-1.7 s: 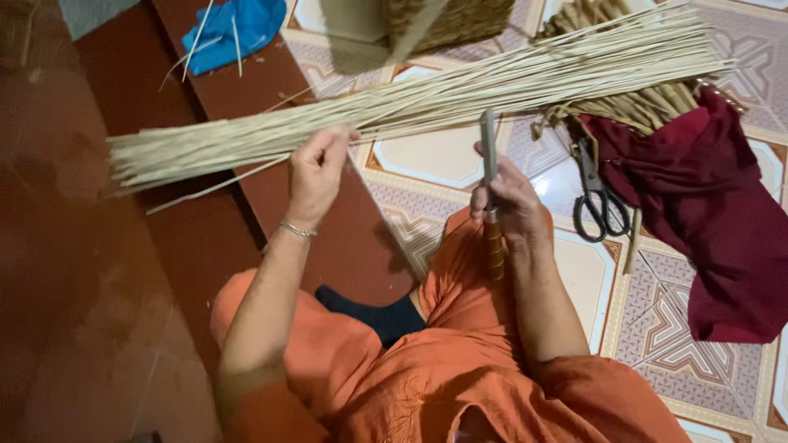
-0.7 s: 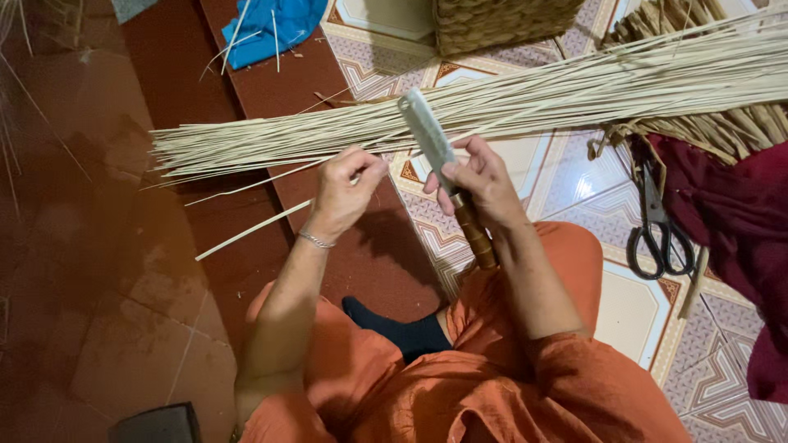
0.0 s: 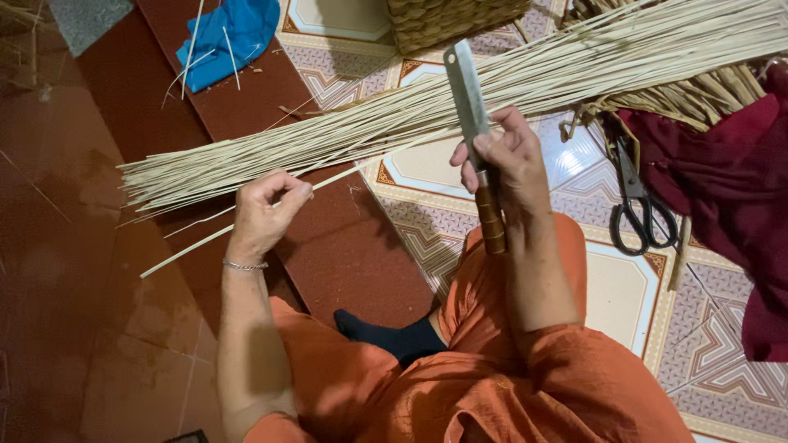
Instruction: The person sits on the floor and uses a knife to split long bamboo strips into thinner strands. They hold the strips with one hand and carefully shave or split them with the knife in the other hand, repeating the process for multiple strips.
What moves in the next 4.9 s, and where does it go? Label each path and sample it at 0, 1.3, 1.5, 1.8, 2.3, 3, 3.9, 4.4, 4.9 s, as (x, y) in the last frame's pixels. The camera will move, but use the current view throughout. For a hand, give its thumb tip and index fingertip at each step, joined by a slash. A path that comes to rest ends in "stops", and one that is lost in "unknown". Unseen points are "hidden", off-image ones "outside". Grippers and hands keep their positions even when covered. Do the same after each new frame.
cleaver knife with wooden handle: (477, 148) (440, 169) (405, 190) (438, 172) (496, 141) (456, 161) (418, 188) (421, 186) (429, 180)
long thin bamboo strip: (357, 169) (360, 176) (376, 179) (370, 177) (359, 174) (356, 180) (347, 187) (353, 185) (345, 188)
left hand: (308, 188)/(307, 192) (337, 191)/(339, 185) (369, 184)/(371, 181) (351, 188)/(354, 186) (308, 196)/(312, 194) (332, 191)/(335, 189) (356, 185)/(354, 184) stops
right hand: (477, 136)/(483, 120) (433, 157)/(435, 141) (402, 181)/(401, 166) (435, 159)/(437, 145) (497, 130)/(504, 115) (452, 150)/(455, 134) (415, 174)/(408, 155) (421, 172)/(412, 157) (431, 165)/(425, 155)

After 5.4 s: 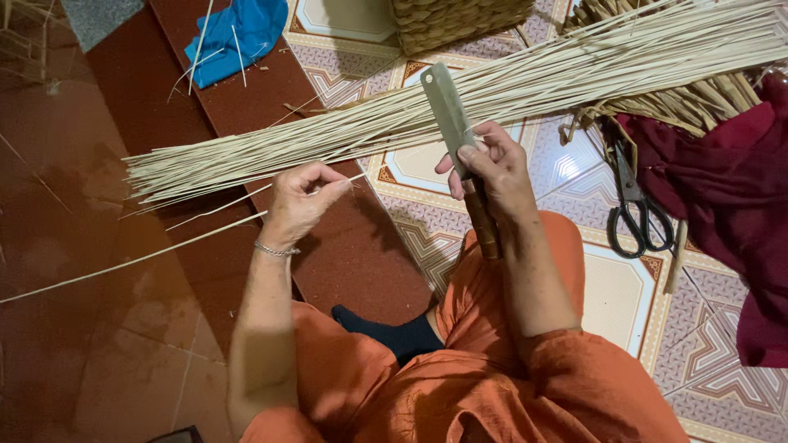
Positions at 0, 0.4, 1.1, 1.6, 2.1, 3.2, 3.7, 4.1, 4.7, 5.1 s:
cleaver knife with wooden handle: (463, 161) (474, 157) (451, 163) (461, 161) (468, 157) (526, 137) (505, 145) (417, 194) (413, 198) (446, 173)
long thin bamboo strip: (332, 187) (326, 183) (354, 178) (349, 181) (336, 181) (329, 177) (319, 176) (349, 192) (356, 188) (362, 183)
left hand: (344, 185)/(342, 185) (323, 188)/(320, 187) (345, 188)/(347, 186) (331, 191)/(331, 189) (318, 190)/(320, 189) (297, 177)/(303, 180) (321, 182)/(323, 180) (370, 182)/(373, 179) (367, 187)/(369, 182) (356, 189)/(359, 185)
right hand: (465, 148)/(461, 136) (475, 143)/(470, 133) (450, 152)/(446, 145) (460, 149)/(457, 141) (468, 143)/(465, 115) (520, 125)/(526, 114) (496, 140)/(498, 99) (411, 184)/(397, 164) (406, 187)/(398, 163) (445, 162)/(439, 149)

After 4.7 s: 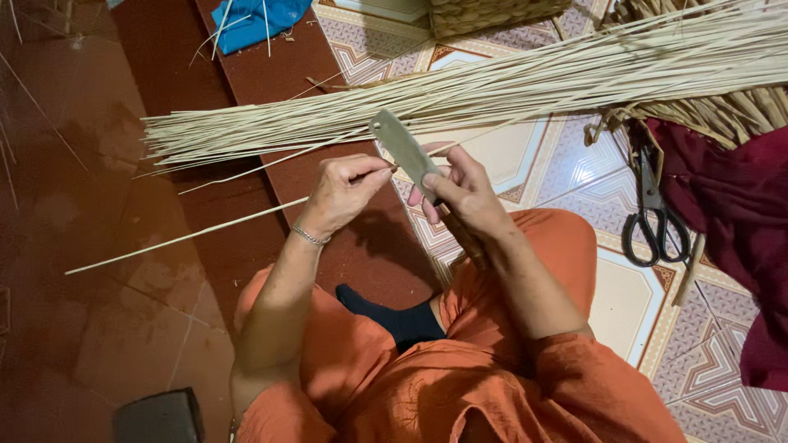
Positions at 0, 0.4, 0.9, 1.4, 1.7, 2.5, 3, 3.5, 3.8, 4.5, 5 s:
cleaver knife with wooden handle: (433, 188) (469, 166) (552, 130) (489, 159) (501, 151) (536, 130) (464, 167) (474, 175) (473, 181) (458, 193) (460, 191)
long thin bamboo strip: (376, 174) (382, 169) (314, 149) (70, 117) outside (53, 193) (281, 179) (278, 183) (288, 180) stops
left hand: (386, 174)/(388, 169) (375, 175)/(378, 171) (322, 148)/(324, 142) (36, 84)/(44, 82) outside (126, 176)/(139, 174) (275, 147)/(275, 155) (410, 148)/(413, 137) (420, 155)/(418, 149) (423, 159)/(426, 154) (415, 160)/(418, 154)
right hand: (427, 176)/(421, 152) (469, 155)/(464, 141) (548, 119)/(547, 87) (477, 129)/(474, 119) (516, 114)/(489, 98) (569, 105)/(534, 78) (480, 141)/(439, 127) (492, 153)/(455, 127) (494, 161)/(444, 130) (476, 180)/(430, 162) (479, 171)/(428, 145)

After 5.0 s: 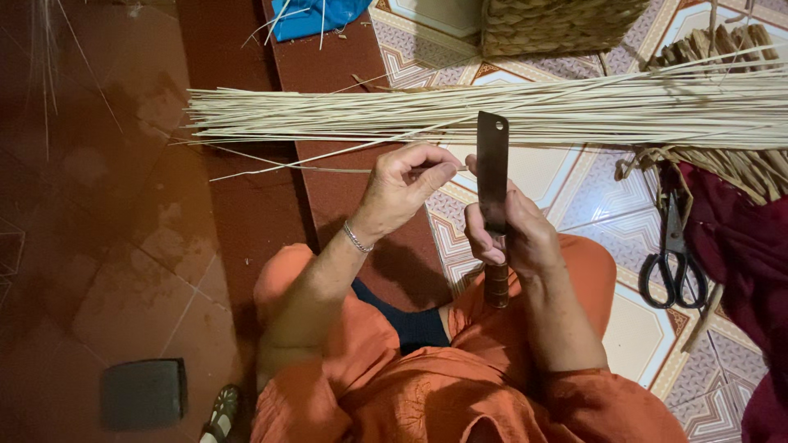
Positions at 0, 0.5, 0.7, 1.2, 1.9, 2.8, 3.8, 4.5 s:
long thin bamboo strip: (326, 169) (328, 174) (329, 174) (328, 174) (329, 173) (314, 192) (314, 198) (318, 224)
left hand: (451, 170)/(455, 165) (455, 180)/(455, 177) (455, 181)/(456, 177) (455, 181)/(453, 181) (458, 179)/(454, 180) (452, 185)/(450, 190) (441, 189)/(443, 191) (447, 192)/(449, 192)
right hand: (518, 191)/(467, 158) (516, 200)/(462, 171) (515, 200)/(462, 173) (510, 201)/(460, 175) (504, 202)/(462, 173) (511, 192)/(458, 179) (534, 182)/(457, 185) (515, 184)/(457, 183)

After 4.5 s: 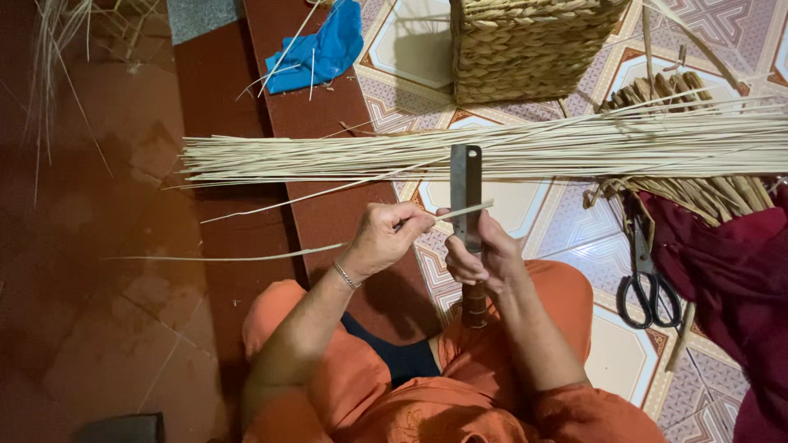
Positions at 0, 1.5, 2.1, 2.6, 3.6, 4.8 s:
cleaver knife with wooden handle: (469, 234) (496, 206) (490, 189) (494, 179) (549, 174) (492, 189)
long thin bamboo strip: (310, 251) (309, 270) (330, 266) (336, 254) (399, 186) (441, 195)
left hand: (430, 219)/(432, 219) (435, 213)/(428, 208) (461, 192)/(457, 188) (454, 191)/(450, 192) (118, 183)/(145, 174) (431, 101)/(444, 91)
right hand: (490, 210)/(439, 211) (506, 170)/(467, 188) (469, 184)/(464, 196) (475, 170)/(469, 184) (536, 156)/(535, 168) (475, 175)/(469, 182)

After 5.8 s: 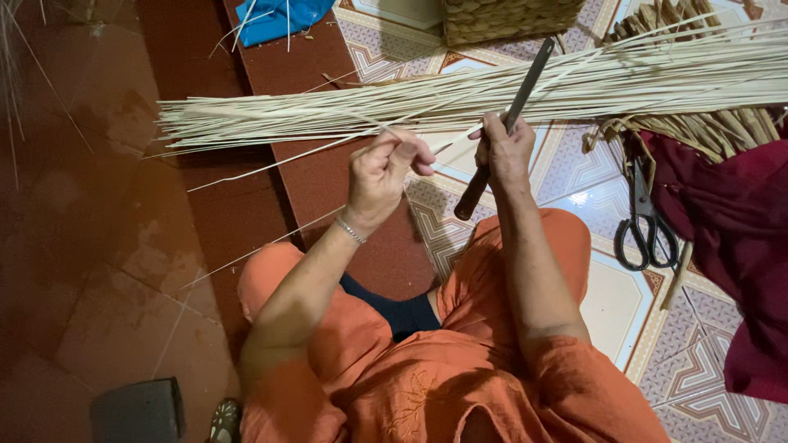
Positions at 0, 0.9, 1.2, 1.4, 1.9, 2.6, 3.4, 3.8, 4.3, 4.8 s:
cleaver knife with wooden handle: (506, 128) (580, 128) (574, 123) (509, 151) (479, 151) (568, 139) (637, 119) (665, 108) (702, 98) (737, 91)
long thin bamboo strip: (449, 144) (417, 140) (394, 155) (447, 150) (467, 138) (577, 93) (602, 77) (587, 105) (521, 110) (505, 102)
left hand: (412, 146)/(426, 154) (108, 147)/(150, 150) (194, 129)/(224, 128) (282, 104)/(323, 108) (458, 99)/(433, 37) (578, 117)/(588, 102) (618, 94)/(628, 87) (527, 95)/(542, 95) (309, 83)/(324, 83) (198, 93)/(218, 93)
right hand: (489, 110)/(488, 126) (570, 105)/(571, 115) (566, 97)/(557, 108) (487, 130)/(488, 148) (457, 139)/(462, 148) (553, 118)/(546, 119) (624, 99)/(611, 120) (643, 88)/(626, 104) (697, 67)/(684, 81) (747, 55)/(730, 69)

